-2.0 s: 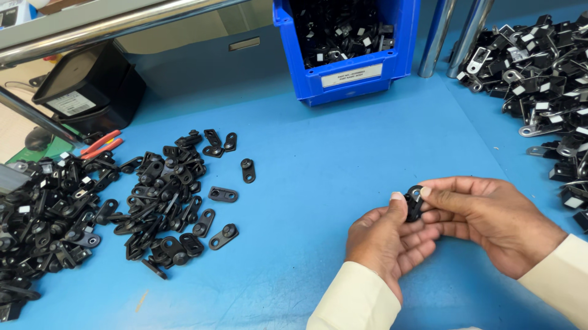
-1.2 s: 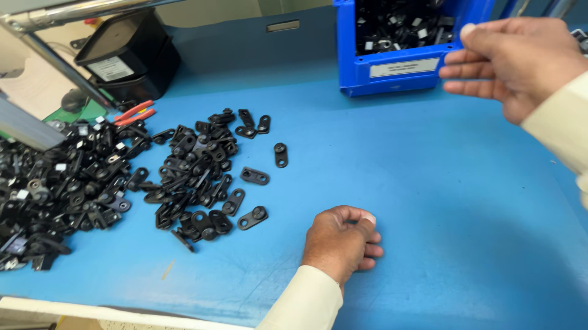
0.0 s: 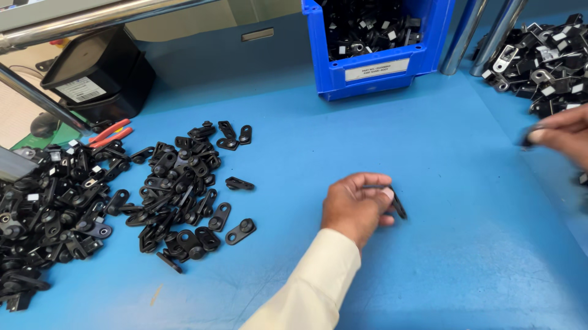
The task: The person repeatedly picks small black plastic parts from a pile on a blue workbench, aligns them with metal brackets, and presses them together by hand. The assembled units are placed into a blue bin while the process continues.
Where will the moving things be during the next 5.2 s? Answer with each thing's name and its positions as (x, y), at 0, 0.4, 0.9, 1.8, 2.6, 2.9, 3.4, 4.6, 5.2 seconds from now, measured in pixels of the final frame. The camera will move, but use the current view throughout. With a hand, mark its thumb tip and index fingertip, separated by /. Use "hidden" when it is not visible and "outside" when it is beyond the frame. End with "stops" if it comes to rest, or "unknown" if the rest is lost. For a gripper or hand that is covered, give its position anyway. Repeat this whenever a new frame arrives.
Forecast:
black oblong plastic part: (397, 203) (390, 211) (388, 211) (435, 219) (427, 216) (425, 215) (427, 214) (421, 203) (420, 203)
metal bracket with black block: (532, 137) (476, 176) (469, 186) (447, 215) (442, 213) (434, 215) (432, 212) (424, 199) (420, 202)
left hand: (388, 194)/(389, 183) (386, 210)/(385, 195) (379, 207)/(375, 203) (424, 218)/(425, 229) (430, 236)/(423, 231) (433, 228)/(419, 211) (426, 233)/(417, 213) (425, 214)/(409, 189) (423, 214)/(409, 192)
right hand: (527, 141)/(521, 135) (495, 179)/(494, 175) (463, 194)/(472, 175) (445, 226)/(453, 210) (441, 220)/(438, 210) (444, 212)/(441, 219) (436, 211)/(436, 210) (452, 218)/(448, 215) (441, 222)/(431, 216)

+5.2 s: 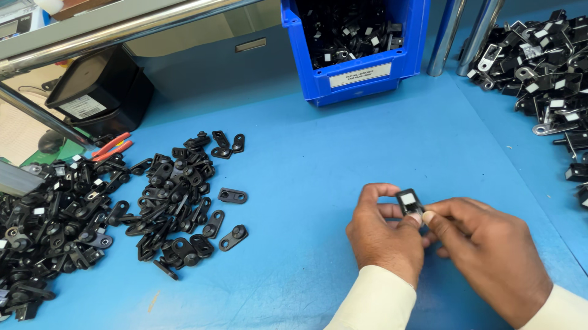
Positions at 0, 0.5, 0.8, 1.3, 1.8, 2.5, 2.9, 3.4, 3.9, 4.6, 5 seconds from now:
black oblong plastic part: (411, 204) (411, 202) (405, 198) (434, 200) (421, 200) (432, 209) (427, 215) (385, 22) hidden hidden hidden
metal bracket with black block: (410, 203) (410, 200) (403, 197) (436, 199) (427, 199) (432, 207) (431, 213) (381, 19) hidden hidden hidden
black oblong plastic part: (232, 196) (232, 196) (232, 196) (232, 196) (232, 196) (232, 196) (232, 196) (232, 196) (232, 196) (331, 229) (335, 224)
left hand: (416, 215)/(402, 193) (420, 211)/(398, 193) (418, 201)/(389, 194) (422, 192)/(428, 200) (420, 196)/(408, 196) (399, 197)/(423, 214) (430, 213)/(424, 212) (351, 228)/(355, 227) (237, 203)/(236, 186) (342, 229)/(355, 215) (344, 223)/(344, 205)
right hand: (437, 222)/(427, 216) (436, 214)/(425, 218) (440, 211)/(430, 207) (451, 199)/(439, 209) (448, 209)/(437, 206) (451, 199)/(443, 202) (444, 203)/(439, 210) (404, 49)/(404, 45) (458, 241)/(453, 233) outside (582, 182)/(573, 176)

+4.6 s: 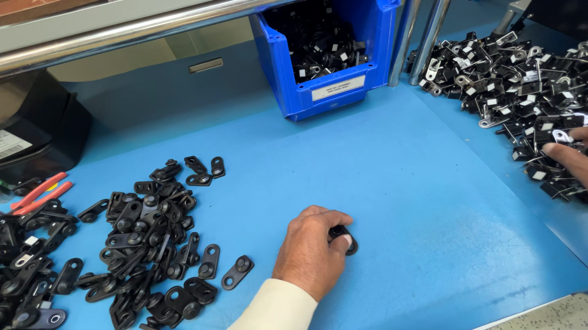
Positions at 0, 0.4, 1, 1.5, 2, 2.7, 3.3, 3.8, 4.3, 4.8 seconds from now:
black oblong plastic part: (345, 239) (346, 234) (369, 243) (377, 242) (430, 231) (433, 243) (422, 226) (414, 214) (416, 218) (438, 224)
metal bracket with black block: (558, 138) (521, 154) (452, 194) (438, 195) (426, 219) (420, 235) (416, 225) (412, 217) (409, 214) (428, 221)
left hand: (336, 241)/(345, 224) (335, 234)/(331, 216) (354, 239)/(352, 228) (360, 235)/(359, 236) (395, 219)/(393, 227) (398, 226)/(402, 233) (416, 235)/(411, 225) (407, 229)/(396, 215) (410, 226)/(400, 204) (435, 234)/(418, 210)
right hand: (528, 155)/(521, 151) (506, 165)/(498, 161) (448, 190)/(456, 178) (435, 204)/(441, 185) (436, 229)/(432, 210) (423, 242)/(419, 221) (425, 219)/(418, 216) (428, 213)/(419, 216) (424, 208)/(421, 214) (431, 212)/(429, 232)

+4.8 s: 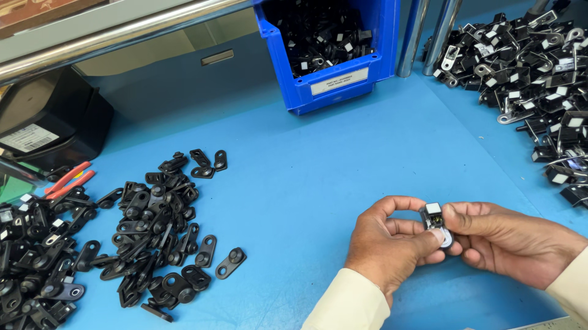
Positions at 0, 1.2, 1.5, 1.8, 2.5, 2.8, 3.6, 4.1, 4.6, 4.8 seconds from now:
black oblong plastic part: (435, 226) (406, 210) (405, 202) (400, 196) (400, 212) (397, 205) (403, 199) (397, 203) (404, 208) (401, 204)
metal bracket with black block: (435, 220) (405, 206) (403, 198) (397, 193) (405, 211) (399, 206) (410, 195) (401, 203) (409, 207) (409, 201)
left hand: (438, 235)/(423, 208) (407, 218)/(393, 197) (409, 211)/(389, 194) (408, 201)/(384, 191) (410, 204)/(400, 199) (403, 199)/(388, 195) (405, 197)/(398, 199) (405, 197)/(390, 198) (409, 202)/(401, 206) (409, 199)/(396, 200)
right hand: (442, 211)/(438, 230) (429, 218)/(421, 216) (426, 219)/(417, 221) (426, 214)/(420, 204) (423, 208)/(419, 217) (425, 203)/(419, 196) (421, 198)/(413, 212) (423, 210)/(417, 221) (423, 201)/(417, 211) (428, 210)/(418, 210)

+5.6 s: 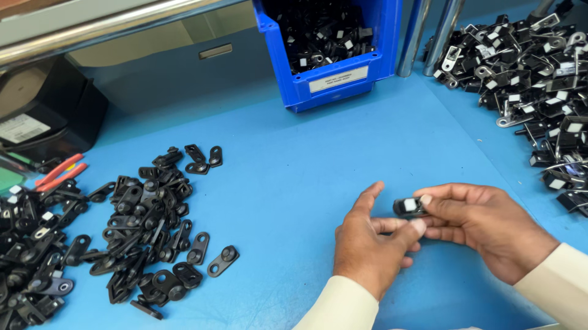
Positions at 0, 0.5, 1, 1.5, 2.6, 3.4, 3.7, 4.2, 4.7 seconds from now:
black oblong plastic part: (411, 207) (411, 209) (401, 210) (379, 185) hidden hidden hidden hidden hidden
metal bracket with black block: (411, 205) (413, 208) (408, 209) (375, 186) hidden hidden hidden hidden hidden
black oblong plastic part: (223, 260) (223, 260) (223, 260) (223, 260) (267, 209) (388, 234) (389, 237) (421, 229) (425, 230)
metal bracket with black block: (555, 181) (555, 181) (555, 181) hidden hidden (478, 182) (470, 182) (430, 215) (428, 215)
left hand: (415, 222)/(385, 195) (401, 203)/(395, 208) (397, 215)/(386, 207) (363, 226)/(352, 217) (272, 222)/(262, 207) (374, 231)/(372, 231) (379, 229)/(376, 230) (402, 218)/(404, 224) (401, 221)/(408, 233)
right hand: (430, 200)/(417, 204) (428, 202)/(415, 206) (428, 215)/(418, 206) (386, 166)/(384, 164) (507, 178)/(505, 174) (477, 193)/(475, 174) (466, 190)/(470, 168) (439, 228)/(436, 210) (426, 227)/(431, 208)

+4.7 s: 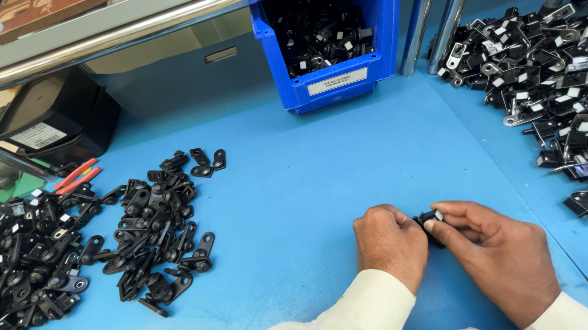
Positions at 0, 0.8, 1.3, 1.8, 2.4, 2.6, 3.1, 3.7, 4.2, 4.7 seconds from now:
black oblong plastic part: (427, 232) (425, 214) (416, 214) (411, 219) (417, 221) (422, 219) (420, 208) (415, 201) (433, 215) (428, 206)
metal bracket with black block: (431, 217) (429, 213) (421, 214) (412, 215) (419, 216) (422, 216) (419, 206) (411, 201) (443, 215) (432, 206)
left hand: (405, 222)/(413, 235) (425, 225)/(419, 216) (418, 230)/(403, 209) (416, 228)/(405, 202) (420, 228)/(416, 204) (422, 227)/(419, 202) (425, 220)/(411, 195) (422, 202)/(392, 196) (435, 205)/(416, 201) (434, 209)/(425, 201)
right hand: (432, 228)/(438, 209) (441, 215)/(436, 211) (438, 209)/(431, 212) (439, 210)/(433, 217) (440, 215)/(434, 222) (441, 218)/(439, 215) (442, 225)/(434, 230) (443, 221)/(435, 208) (462, 208)/(457, 217) (453, 211)/(443, 213)

